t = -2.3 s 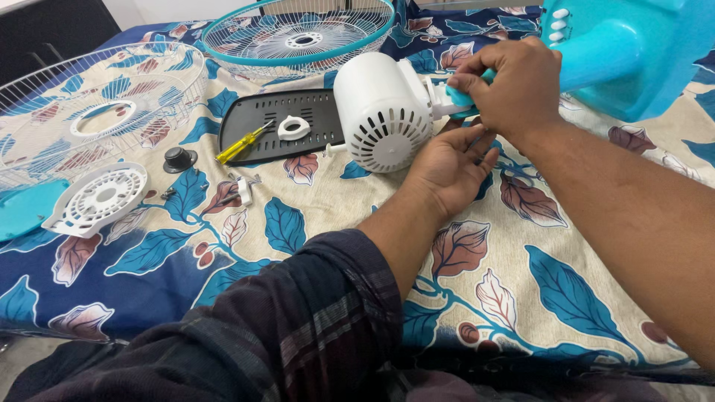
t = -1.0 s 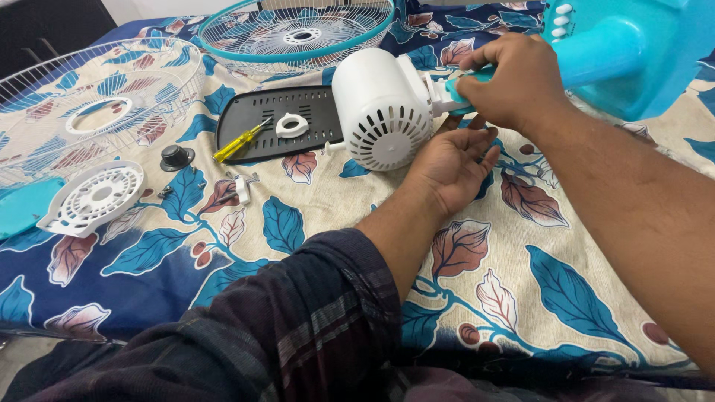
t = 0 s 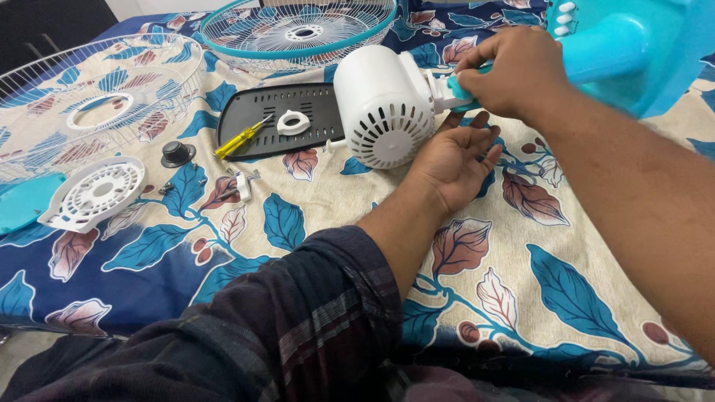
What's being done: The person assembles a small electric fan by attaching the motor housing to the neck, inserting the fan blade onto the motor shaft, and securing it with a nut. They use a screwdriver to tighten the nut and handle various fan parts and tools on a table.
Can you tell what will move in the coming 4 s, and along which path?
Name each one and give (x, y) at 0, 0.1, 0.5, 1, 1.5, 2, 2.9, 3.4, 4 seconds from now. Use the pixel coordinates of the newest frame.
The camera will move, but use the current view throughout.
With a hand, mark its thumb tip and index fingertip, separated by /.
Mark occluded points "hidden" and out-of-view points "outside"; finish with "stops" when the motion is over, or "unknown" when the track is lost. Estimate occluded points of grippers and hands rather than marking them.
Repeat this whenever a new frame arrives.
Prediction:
right hand: (464, 78)/(466, 72) (467, 85)/(467, 73) (470, 80)/(465, 74) (466, 93)/(463, 68) (466, 96)/(478, 75) (466, 102)/(483, 79) (453, 110)/(472, 76) (453, 110)/(472, 68) (452, 108)/(481, 79)

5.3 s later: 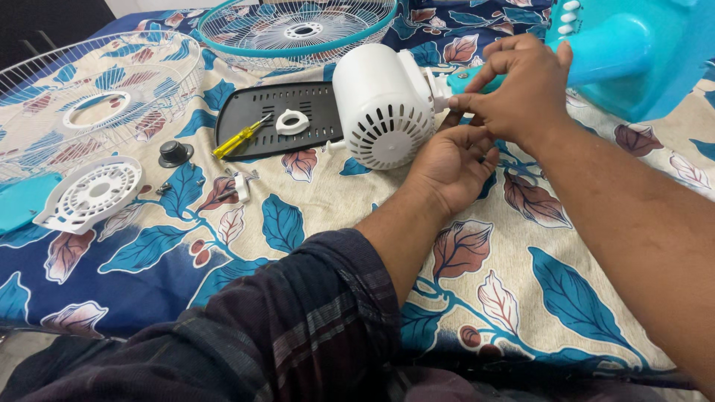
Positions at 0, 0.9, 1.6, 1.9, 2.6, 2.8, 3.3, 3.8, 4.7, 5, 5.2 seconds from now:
teal fan stand with white motor housing: (577, 60) (575, 63) (574, 64) (572, 69) (576, 65) (576, 67) (577, 66) (589, 61) (541, 76) (534, 80) (533, 83)
left hand: (483, 130)/(473, 104) (478, 138)/(469, 114) (486, 137)/(476, 101) (483, 127)/(494, 121) (484, 127)/(495, 118) (487, 124)/(497, 120) (485, 123)/(492, 120) (478, 117)/(488, 115) (369, 62)/(339, 91) (387, 57)/(380, 95) (384, 63)/(378, 97)
right hand: (451, 110)/(474, 96) (448, 110)/(475, 90) (448, 111)/(466, 80) (452, 108)/(474, 82) (456, 107)/(471, 86) (456, 106)/(468, 82) (453, 108)/(480, 80) (480, 90)/(502, 86) (596, 41)/(577, 66) (575, 40)/(564, 59) (568, 49)/(561, 64)

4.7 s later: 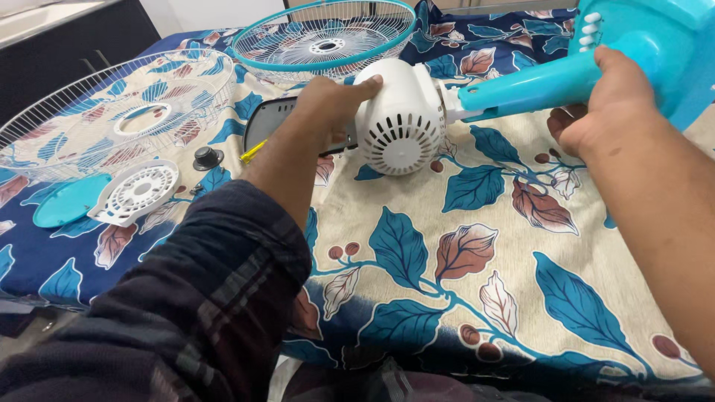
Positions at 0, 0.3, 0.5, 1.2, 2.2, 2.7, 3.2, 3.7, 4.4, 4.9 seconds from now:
teal fan stand with white motor housing: (550, 86) (543, 90) (542, 93) (563, 117) (567, 162) (584, 95) (575, 100) (567, 99) (551, 105) (544, 107)
left hand: (379, 76)/(352, 104) (396, 71)/(391, 107) (393, 77)/(389, 108) (403, 104)/(376, 94) (426, 183)/(367, 108) (434, 158)/(399, 48) (423, 171)/(408, 70) (388, 189)/(381, 101) (350, 195)/(366, 119) (350, 209)/(356, 130)
right hand: (607, 51)/(591, 76) (585, 50)/(577, 69) (578, 60)/(573, 74) (615, 71)/(597, 87) (588, 100)/(595, 114) (635, 61)/(639, 77) (634, 83)/(616, 87) (629, 81)/(612, 75) (621, 78)/(607, 81) (613, 71)/(598, 84)

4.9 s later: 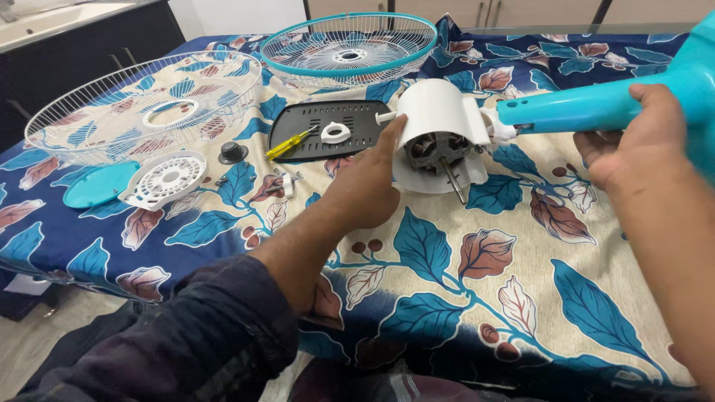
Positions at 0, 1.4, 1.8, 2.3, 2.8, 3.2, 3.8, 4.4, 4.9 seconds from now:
teal fan stand with white motor housing: (574, 109) (601, 97) stops
yellow screwdriver: (289, 143) (602, 50) (572, 39) (533, 49) (526, 55) (527, 52) (531, 56) (529, 54) (539, 54)
left hand: (384, 193)/(397, 120) (552, 146)/(560, 158) (559, 143)/(562, 139) (558, 139)/(564, 130) (564, 136)/(561, 130) (564, 133)/(561, 127) (565, 137)/(555, 129) (567, 136)/(563, 125) (565, 137)/(563, 128)
right hand: (639, 82)/(622, 96) (583, 63)/(618, 28) (563, 49)/outside (540, 36)/(549, 21) (544, 18)/(535, 20) (544, 24)/(538, 23) (531, 31)/(549, 35) (551, 19)/(547, 28) (551, 27)/(558, 27)

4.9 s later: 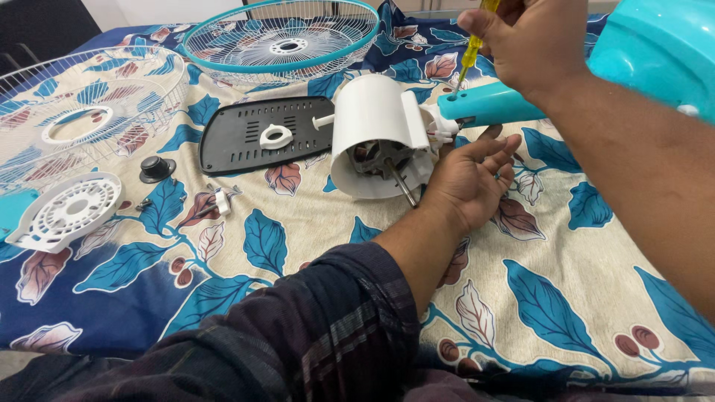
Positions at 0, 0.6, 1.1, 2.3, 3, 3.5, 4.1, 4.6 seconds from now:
yellow screwdriver: (474, 45) (461, 42) (458, 42) (470, 38) (465, 31) (458, 34) (488, 46) (629, 104)
left hand: (500, 140)/(499, 127) (497, 136)/(498, 125) (500, 137)/(500, 126) (496, 139)/(498, 129) (493, 137)/(497, 130) (493, 139)/(495, 130) (491, 141)/(498, 137) (523, 171)/(483, 143)
right hand: (474, 19)/(483, 19) (462, 8)/(473, 23) (471, 9)/(478, 25) (461, 25)/(474, 16) (450, 34)/(479, 1) (444, 32)/outside (470, 41)/(503, 6) (614, 100)/(643, 71)

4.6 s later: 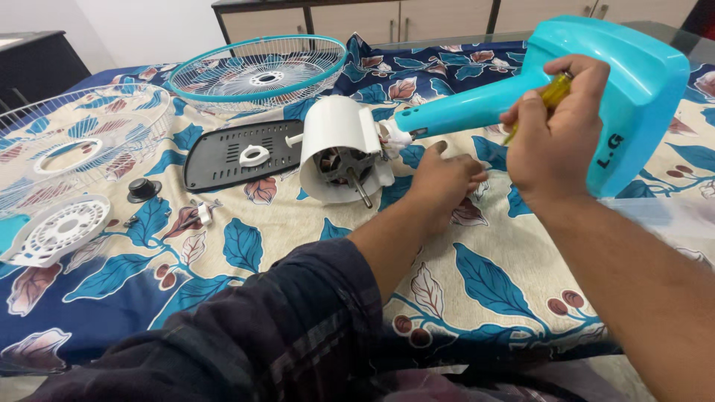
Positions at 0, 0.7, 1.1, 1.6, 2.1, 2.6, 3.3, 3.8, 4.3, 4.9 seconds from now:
teal fan stand with white motor housing: (480, 108) (480, 108) (467, 123) (471, 119) (471, 105) (467, 94) (322, 119) stops
yellow screwdriver: (544, 100) (409, 181) (412, 179) (481, 179) (513, 141) (507, 134) (387, 158) (158, 173) (119, 219) (126, 221)
left hand: (477, 165)/(445, 145) (390, 214)/(317, 121) (363, 205)/(317, 130) (364, 210)/(288, 126) (358, 192)/(318, 115) (365, 170)/(327, 99) (328, 121)/(294, 100) (143, 194)/(143, 186) (111, 230)/(108, 216) (123, 233)/(109, 229)
right hand: (534, 98)/(549, 74) (381, 199)/(401, 173) (391, 182)/(406, 172) (463, 123)/(461, 140) (509, 77)/(509, 100) (507, 66)/(498, 92) (405, 101)/(414, 107) (197, 185)/(216, 139) (224, 188)/(239, 154) (238, 184)/(253, 161)

